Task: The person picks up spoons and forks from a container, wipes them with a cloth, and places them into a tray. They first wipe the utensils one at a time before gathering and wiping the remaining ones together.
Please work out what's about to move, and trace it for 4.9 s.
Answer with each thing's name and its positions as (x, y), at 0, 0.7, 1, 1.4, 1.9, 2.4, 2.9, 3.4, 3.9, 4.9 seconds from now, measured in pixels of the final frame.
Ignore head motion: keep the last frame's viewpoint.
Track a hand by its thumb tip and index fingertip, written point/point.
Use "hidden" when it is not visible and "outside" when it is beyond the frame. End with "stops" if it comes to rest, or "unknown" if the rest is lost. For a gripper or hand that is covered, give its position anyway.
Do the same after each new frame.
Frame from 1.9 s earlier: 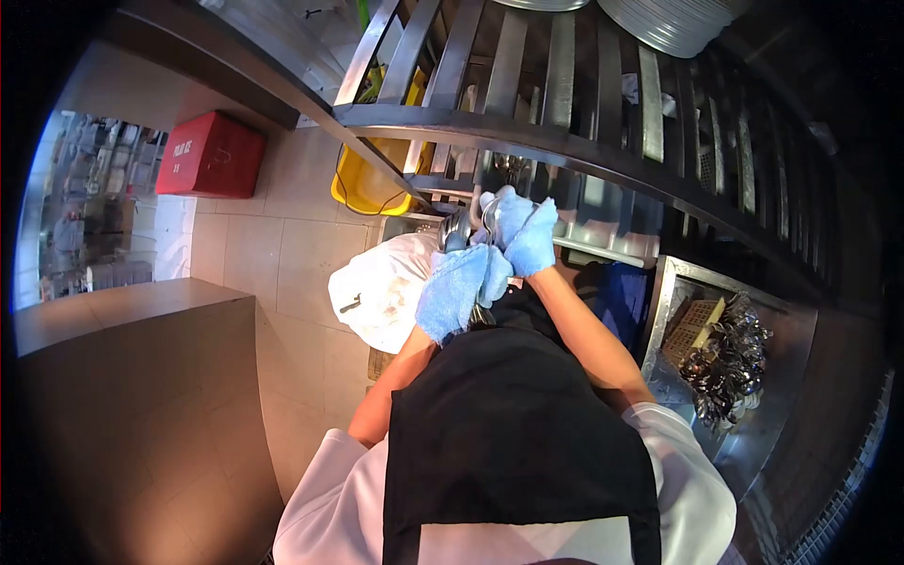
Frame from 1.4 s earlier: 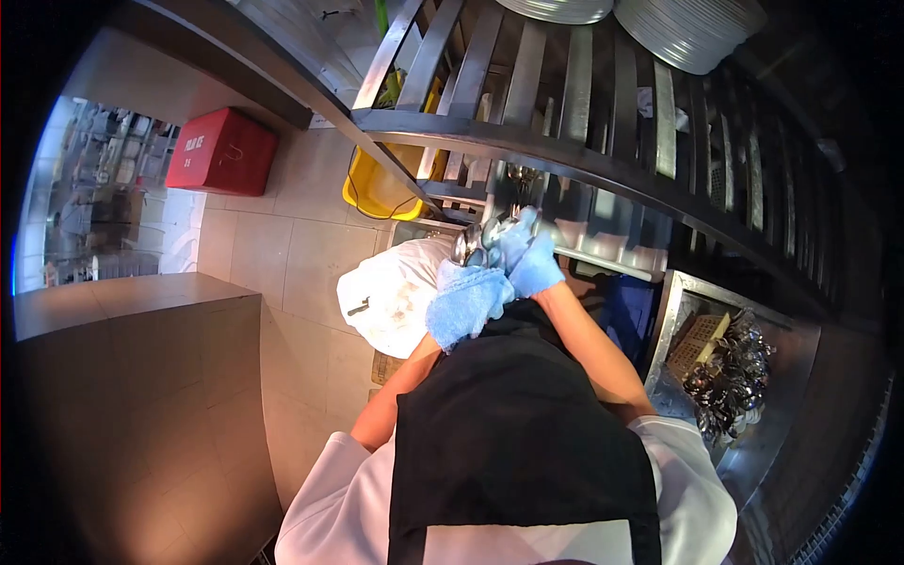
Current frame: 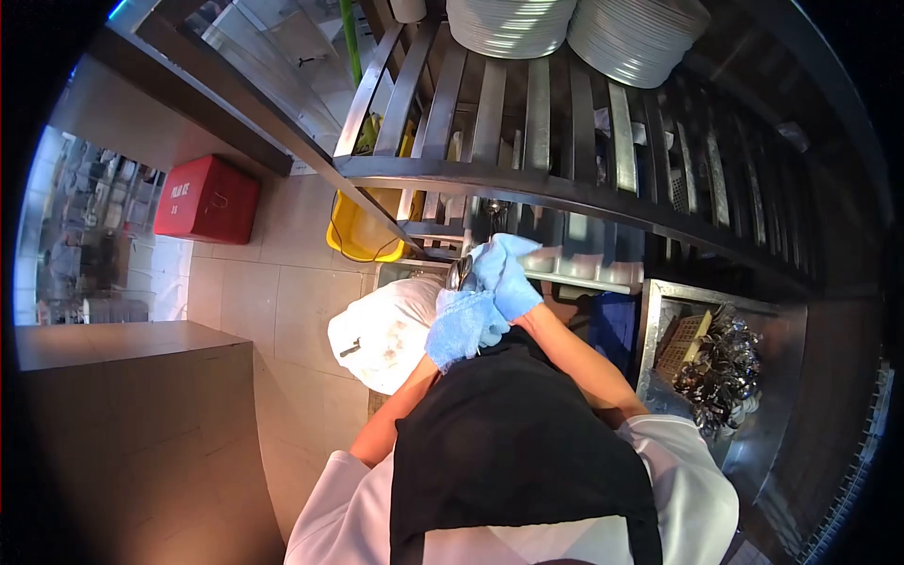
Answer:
light blue cloth: (480, 299) (474, 306) (478, 301) (481, 303) (469, 306) (473, 314) (505, 301) (514, 315) (469, 311) (472, 311)
bunch of steel spoons: (462, 274) (460, 275) (469, 261) (463, 264) (465, 261) (468, 273) (456, 267) (428, 255) (455, 266) (463, 270)
left hand: (494, 324)/(497, 318) (491, 312)/(491, 300) (489, 302)/(483, 298) (485, 311)/(485, 306) (484, 307)/(481, 297) (487, 315)/(486, 311) (466, 331)/(470, 299) (452, 323)/(447, 287) (479, 317)/(473, 317) (490, 319)/(486, 322)
right hand: (490, 254)/(491, 257) (478, 276)/(484, 277) (483, 243)/(471, 243) (478, 279)/(493, 259) (496, 265)/(488, 260) (485, 256)/(478, 262) (594, 274)/(577, 260) (599, 258)/(608, 255) (483, 257)/(488, 254) (484, 257)/(477, 258)

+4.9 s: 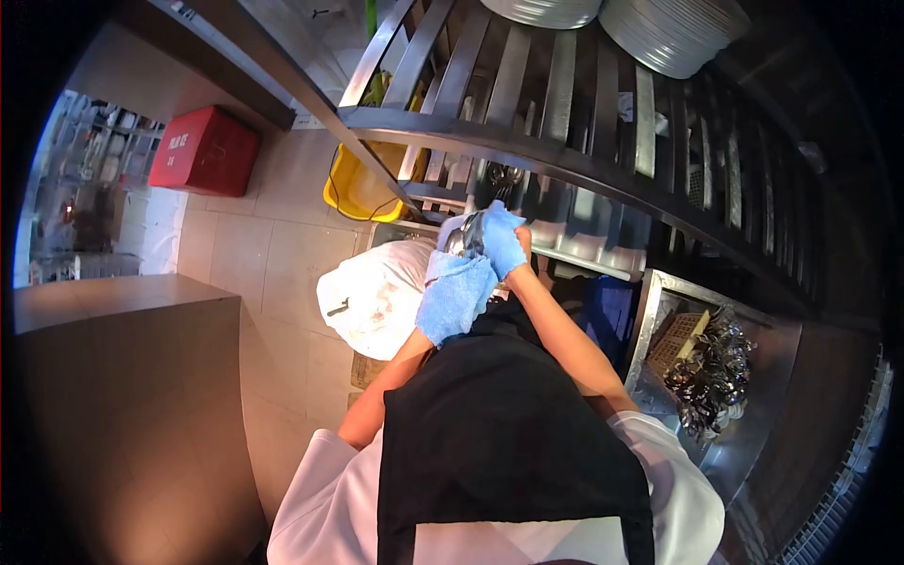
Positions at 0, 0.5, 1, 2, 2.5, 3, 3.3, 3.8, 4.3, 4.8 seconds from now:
light blue cloth: (469, 280) (462, 284) (463, 281) (468, 272) (477, 274) (509, 272) (485, 273) (475, 279) (482, 276) (476, 282)
bunch of steel spoons: (463, 236) (475, 231) (469, 236) (475, 226) (486, 233) (473, 221) (470, 224) (476, 223) (486, 228) (477, 233)
left hand: (488, 290)/(483, 292) (475, 288)/(478, 277) (487, 287)/(488, 278) (485, 252)/(484, 265) (509, 266)/(506, 270) (485, 278)/(479, 270) (480, 283)/(483, 273) (479, 286)/(481, 268) (503, 297)/(496, 298) (495, 295)/(489, 292)
right hand: (487, 225)/(479, 225) (492, 233)/(486, 231) (485, 223)/(477, 224) (488, 215)/(479, 217) (498, 223)/(495, 223) (563, 249)/(543, 239) (497, 204)/(503, 196) (492, 227)/(492, 226) (507, 223)/(510, 217) (486, 228)/(481, 229)

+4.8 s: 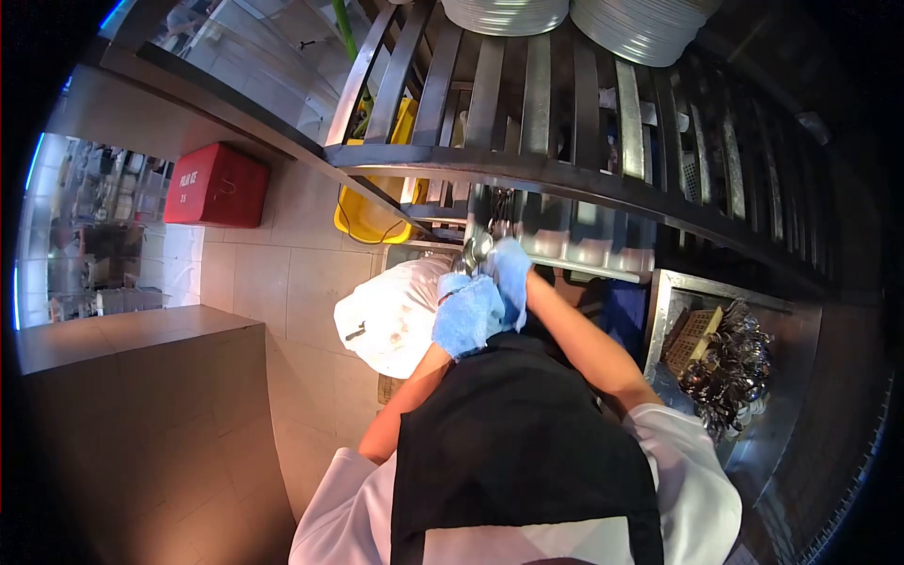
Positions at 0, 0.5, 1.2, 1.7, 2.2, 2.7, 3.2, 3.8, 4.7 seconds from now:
left hand: (497, 313)/(491, 310) (498, 305)/(496, 306) (495, 305)/(495, 304) (486, 304)/(487, 297) (490, 310)/(489, 300) (493, 312)/(491, 307) (496, 312)/(493, 306) (498, 307)/(493, 301) (489, 296)/(486, 285)
right hand: (487, 246)/(481, 247) (485, 242)/(482, 240) (486, 240)/(481, 244) (485, 251)/(480, 252) (502, 233)/(495, 235) (479, 253)/(469, 251) (483, 263)/(473, 259) (485, 263)/(475, 262) (476, 262)/(465, 263)

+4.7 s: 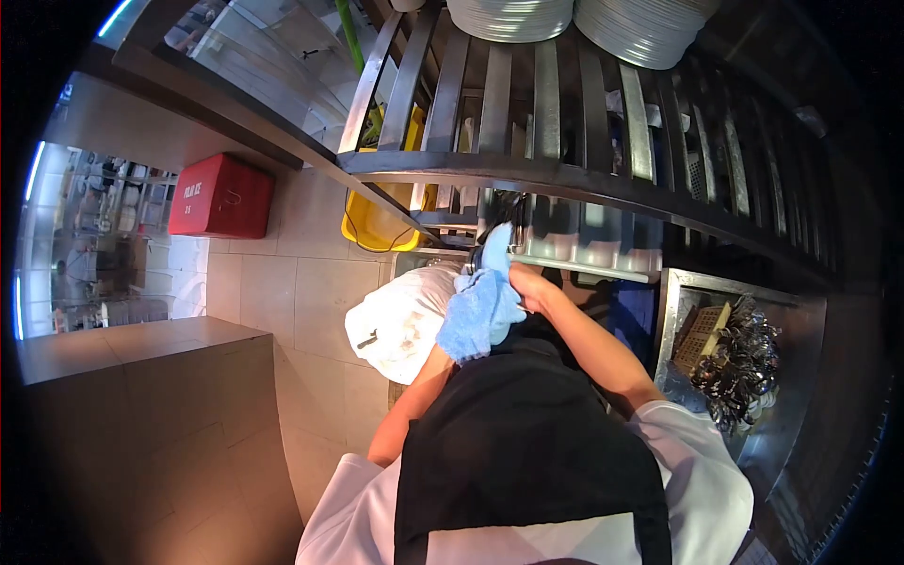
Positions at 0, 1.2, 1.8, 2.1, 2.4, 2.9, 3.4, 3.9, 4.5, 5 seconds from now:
light blue cloth: (480, 307) (488, 307) (480, 306) (485, 307) (496, 298) (493, 297) (487, 297) (489, 299) (486, 293) (483, 292)
bunch of steel spoons: (473, 261) (483, 271) (478, 258) (479, 258) (493, 252) (492, 248) (486, 249) (502, 247) (498, 245) (500, 230)
left hand: (504, 299)/(500, 288) (518, 310)/(510, 300) (504, 306)/(499, 297) (513, 308)/(507, 294) (523, 303)/(519, 297) (517, 310)/(510, 307) (518, 303)/(505, 298) (512, 304)/(511, 300) (505, 302)/(506, 294) (475, 285)/(494, 284)
right hand: (489, 267)/(478, 268) (502, 260)/(493, 257) (495, 256)/(484, 258) (495, 257)/(486, 261) (507, 257)/(498, 253) (510, 243)/(500, 242) (496, 251)/(488, 253) (518, 245)/(510, 241) (511, 244)/(506, 240) (504, 240)/(500, 237)

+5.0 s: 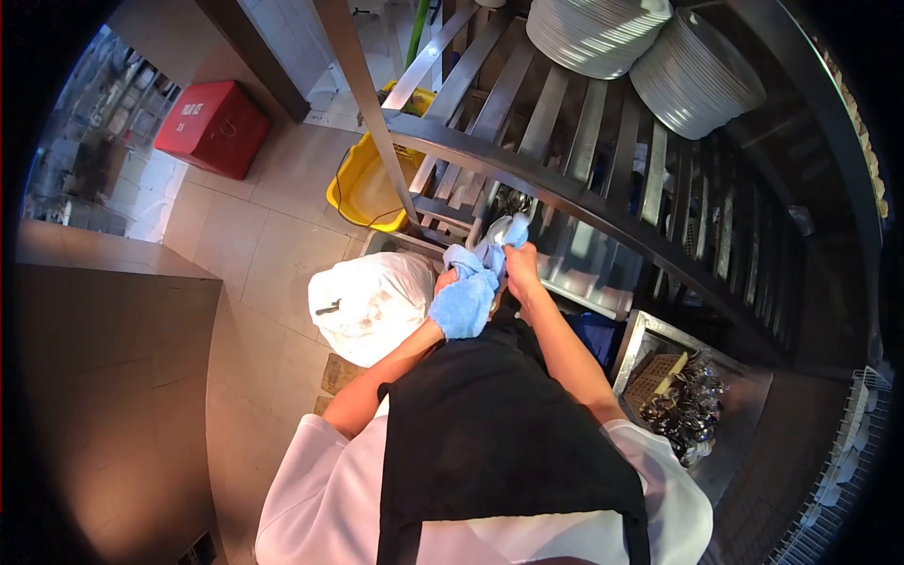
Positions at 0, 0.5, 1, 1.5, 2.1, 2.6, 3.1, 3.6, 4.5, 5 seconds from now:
light blue cloth: (469, 287) (466, 291) (468, 295) (502, 286) (526, 334) (515, 437) (481, 469) (507, 482) (522, 459) (573, 474)
bunch of steel spoons: (496, 234) (475, 236) (492, 228) (510, 220) stops
bunch of steel spoons: hidden hidden hidden hidden hidden hidden hidden hidden (723, 452) (586, 479)
left hand: (468, 277)/(486, 281) (476, 294)/(478, 287) (485, 302)/(500, 303) (502, 295)/(510, 282) (486, 317)/(486, 293) (525, 423)/(532, 398) (514, 455)/(518, 431) (541, 468)/(551, 445) (536, 452)/(542, 427) (591, 461)/(601, 441)
right hand: (500, 243)/(496, 240) (498, 235)/(484, 238) (487, 261)/(475, 262) (553, 311)/(539, 309) (647, 369)/(634, 355) (644, 458)/(666, 455) (655, 430)/(692, 414) (672, 415)/(683, 405) (739, 467)/(747, 451) (615, 473)/(629, 457)

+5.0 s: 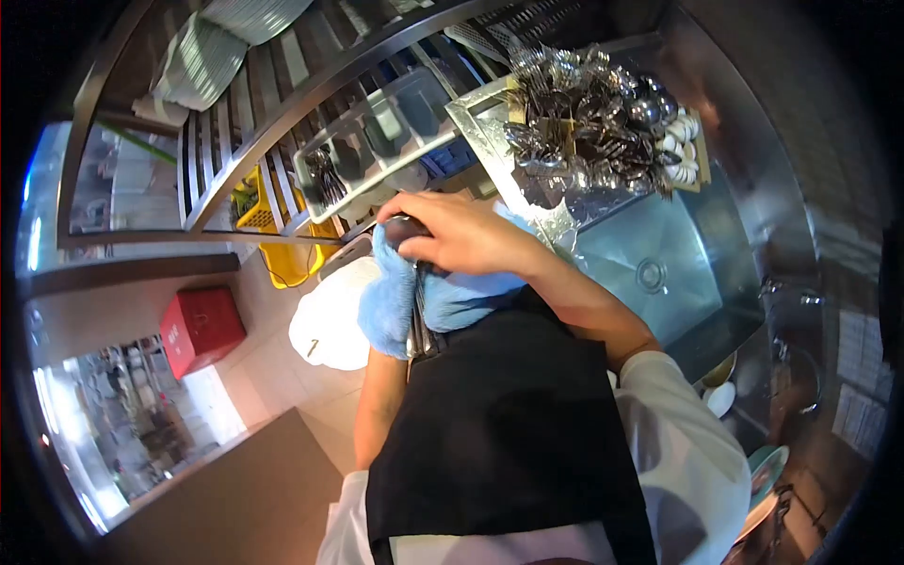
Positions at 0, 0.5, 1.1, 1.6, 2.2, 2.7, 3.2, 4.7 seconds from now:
light blue cloth: (431, 290) (370, 308) (397, 304) (390, 295) (378, 309) (379, 300) (390, 301) (297, 305)
bunch of steel spoons: (415, 282) (339, 321) (363, 303) (408, 275) (344, 320) (360, 296) (415, 279) (292, 364)
steel spoon: hidden hidden (583, 93) (442, 233) hidden hidden hidden hidden
steel spoon: hidden hidden hidden hidden hidden (600, 106) (420, 251) hidden
left hand: (433, 260)/(420, 233) (351, 303)/(338, 286) (368, 303)/(360, 285) (409, 261)/(406, 237) (339, 305)/(333, 285) (385, 290)/(391, 266) (402, 261)/(406, 256) (273, 343)/(274, 333)
right hand: (401, 246)/(378, 217) (590, 132)/(589, 118) (599, 93)/(594, 84) (457, 215)/(447, 205) (568, 186)/(570, 151) (629, 112)/(618, 102) (441, 209)/(416, 203) (416, 119)/(365, 129)

